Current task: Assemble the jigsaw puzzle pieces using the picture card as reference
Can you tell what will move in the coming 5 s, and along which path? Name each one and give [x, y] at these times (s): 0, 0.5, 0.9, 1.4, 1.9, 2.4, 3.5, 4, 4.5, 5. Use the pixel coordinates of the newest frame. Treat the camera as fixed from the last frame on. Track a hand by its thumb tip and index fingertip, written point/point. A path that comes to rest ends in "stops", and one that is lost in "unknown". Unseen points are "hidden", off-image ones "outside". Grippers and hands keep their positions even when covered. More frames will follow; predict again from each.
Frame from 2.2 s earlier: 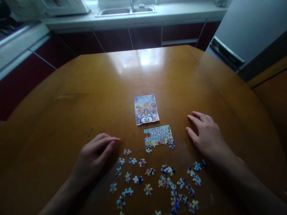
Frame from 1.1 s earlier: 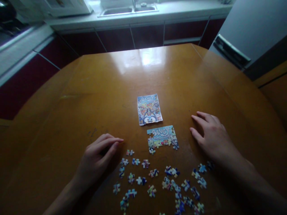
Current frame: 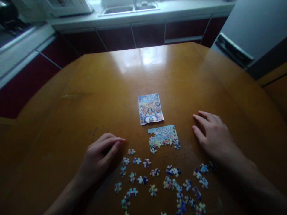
yellow-pink puzzle piece: [168, 183] [168, 183] [168, 183] [168, 183] [168, 183] [168, 183] [166, 166] [171, 143] stops
left hand: [121, 143]/[125, 143] [120, 144]/[124, 143] [121, 144]/[125, 142] [121, 144]/[125, 143] [124, 144]/[127, 143] [131, 154]/[133, 149] [162, 165]/[163, 167] [171, 142]/[171, 144] [169, 147]/[172, 147] [170, 147]/[171, 147]
right hand: [195, 125]/[193, 116] [195, 125]/[193, 116] [195, 125]/[193, 116] [195, 124]/[193, 116] [195, 123]/[193, 116] [195, 123]/[193, 117] [193, 123]/[192, 117] [192, 123]/[192, 118] [182, 133]/[175, 128] [178, 139]/[174, 134]

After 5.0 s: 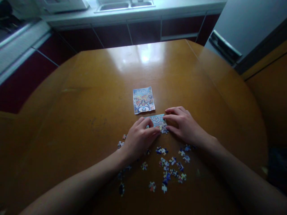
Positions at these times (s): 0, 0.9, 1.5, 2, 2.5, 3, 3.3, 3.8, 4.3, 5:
left hand: [159, 132]/[160, 132] [154, 128]/[158, 128] [155, 138]/[160, 136] [153, 136]/[159, 132] [155, 135]/[161, 134] [147, 129]/[154, 128] [150, 131]/[157, 129] [142, 124]/[149, 118] [120, 134]/[124, 128] [115, 140]/[119, 137]
right hand: [167, 126]/[163, 121] [166, 126]/[163, 121] [166, 126]/[163, 120] [166, 126]/[163, 120] [167, 126]/[162, 113] [172, 113]/[170, 106] [172, 113]/[170, 107] [172, 114]/[169, 107] [175, 112]/[172, 108] [175, 113]/[173, 111]

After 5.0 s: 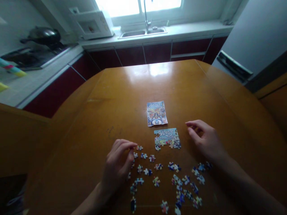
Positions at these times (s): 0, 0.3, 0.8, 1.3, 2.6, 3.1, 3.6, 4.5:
left hand: [132, 150]/[136, 147] [132, 153]/[136, 151] [131, 152]/[136, 151] [132, 150]/[136, 150] [135, 149]/[138, 150] [132, 145]/[134, 146] [137, 151]/[138, 150] [157, 186]/[158, 183]
right hand: [189, 128]/[186, 125] [188, 129]/[186, 127] [190, 129]/[187, 126] [194, 127]/[191, 125] [192, 139]/[190, 140] [189, 141]/[188, 141] stops

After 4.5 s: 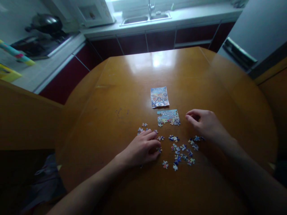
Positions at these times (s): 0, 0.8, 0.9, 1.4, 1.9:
yellow-green puzzle piece: [159, 150] [165, 120] [164, 120] [170, 123] [170, 123]
left hand: [158, 151]/[159, 149] [168, 124]/[170, 123] [168, 124]/[170, 123] [166, 125]/[169, 126] [168, 121]/[169, 122]
right hand: [187, 116]/[186, 118] [186, 115]/[183, 116] [186, 115]/[183, 117] [181, 122]/[175, 123] [181, 118]/[176, 118]

